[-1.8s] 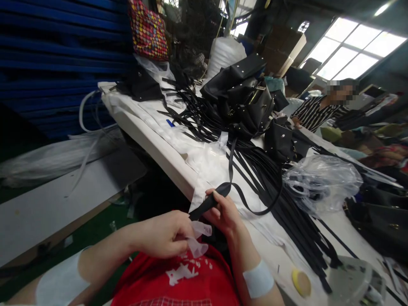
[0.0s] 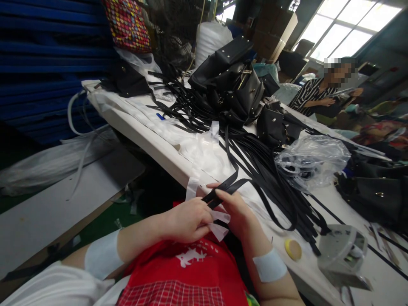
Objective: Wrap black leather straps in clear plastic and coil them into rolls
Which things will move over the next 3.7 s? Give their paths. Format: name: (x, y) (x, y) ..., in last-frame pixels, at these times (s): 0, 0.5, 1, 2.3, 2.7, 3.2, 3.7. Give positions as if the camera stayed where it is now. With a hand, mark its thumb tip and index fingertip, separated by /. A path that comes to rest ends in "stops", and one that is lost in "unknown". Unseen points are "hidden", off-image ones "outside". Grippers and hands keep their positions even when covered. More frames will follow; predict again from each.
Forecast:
black leather strap: (271, 212) (277, 220) (272, 216) (267, 224) (263, 219) (273, 188) (262, 194)
black leather strap: (234, 166) (239, 162) (238, 164) (230, 162) (221, 157) (221, 162) (222, 160)
clear plastic sleeve: (218, 231) (139, 210) (146, 212) (205, 214) (174, 224) stops
clear plastic sleeve: (221, 218) (162, 184) (146, 203) (202, 203) (203, 195) (204, 197) (206, 193)
left hand: (209, 229)/(207, 237) (137, 205)/(130, 213) (160, 211)/(154, 217) (204, 215)/(199, 224) (207, 203)/(202, 211) (208, 210)/(203, 215) (209, 200)/(206, 213)
right hand: (218, 187)/(210, 186) (246, 172)/(238, 172) (231, 180)/(228, 179) (227, 182)/(220, 183) (225, 186)/(219, 200) (288, 187)/(257, 187) (249, 175)/(229, 182)

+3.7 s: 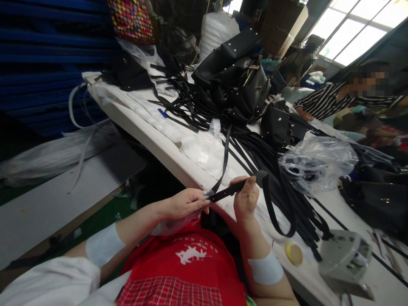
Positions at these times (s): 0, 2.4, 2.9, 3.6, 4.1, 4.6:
black leather strap: (268, 200) hidden hidden (230, 175) (235, 163) (220, 178)
black leather strap: (225, 162) hidden hidden (228, 174) (230, 151) (218, 179)
clear plastic sleeve: (175, 225) hidden hidden (187, 202) (192, 200) (197, 197)
clear plastic sleeve: (207, 195) hidden hidden (188, 196) (192, 194) (197, 193)

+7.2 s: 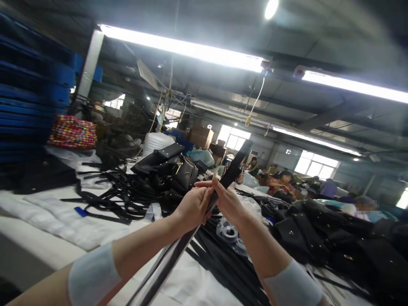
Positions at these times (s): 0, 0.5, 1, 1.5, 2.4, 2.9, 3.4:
black leather strap: (185, 241) (191, 241) (195, 240) (164, 273) (165, 272) (186, 262) (158, 287)
black leather strap: (169, 251) (182, 241) (188, 238) (159, 271) (160, 274) (183, 259) (153, 288)
clear plastic sleeve: (173, 259) (181, 256) (184, 258) (156, 284) (158, 280) (186, 266) (155, 292)
clear plastic sleeve: (156, 268) (170, 258) (177, 256) (150, 284) (153, 282) (183, 265) (149, 293)
left hand: (213, 189)/(209, 212) (226, 178)/(223, 198) (228, 176)/(228, 194) (217, 181)/(217, 198) (208, 203)/(205, 222) (188, 292)/(188, 280) (191, 258)/(188, 262)
right hand: (217, 175)/(202, 188) (228, 165)/(214, 175) (242, 166)/(230, 171) (179, 245)/(184, 251) (229, 164)/(219, 172) (254, 167)/(246, 179) (220, 185)/(217, 197)

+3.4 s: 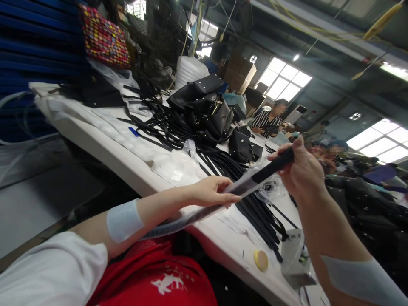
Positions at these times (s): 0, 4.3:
black leather strap: (207, 211) outside
black leather strap: (203, 210) (250, 212)
clear plastic sleeve: (204, 212) outside
clear plastic sleeve: (200, 212) (250, 212)
left hand: (241, 202)/(233, 201) outside
right hand: (299, 136)/(280, 151) outside

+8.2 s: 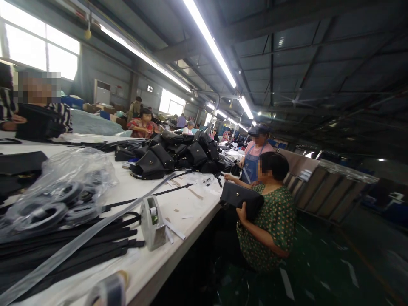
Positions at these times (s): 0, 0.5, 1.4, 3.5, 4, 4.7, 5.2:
bunch of small paper strips: hidden hidden hidden hidden hidden (154, 182) outside

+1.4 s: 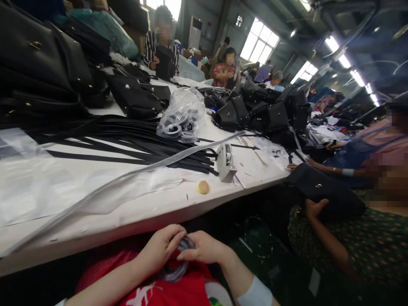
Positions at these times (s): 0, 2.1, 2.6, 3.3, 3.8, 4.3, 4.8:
black leather strap: (177, 259) hidden hidden (170, 238) (155, 281) (155, 264) (144, 267)
clear plastic sleeve: (177, 259) hidden hidden (170, 238) (155, 281) (155, 264) (144, 267)
bunch of small paper strips: hidden hidden hidden (240, 130) (163, 189) (162, 195) (161, 196)
right hand: (179, 257)/(182, 254) (236, 138)/(239, 137) unknown

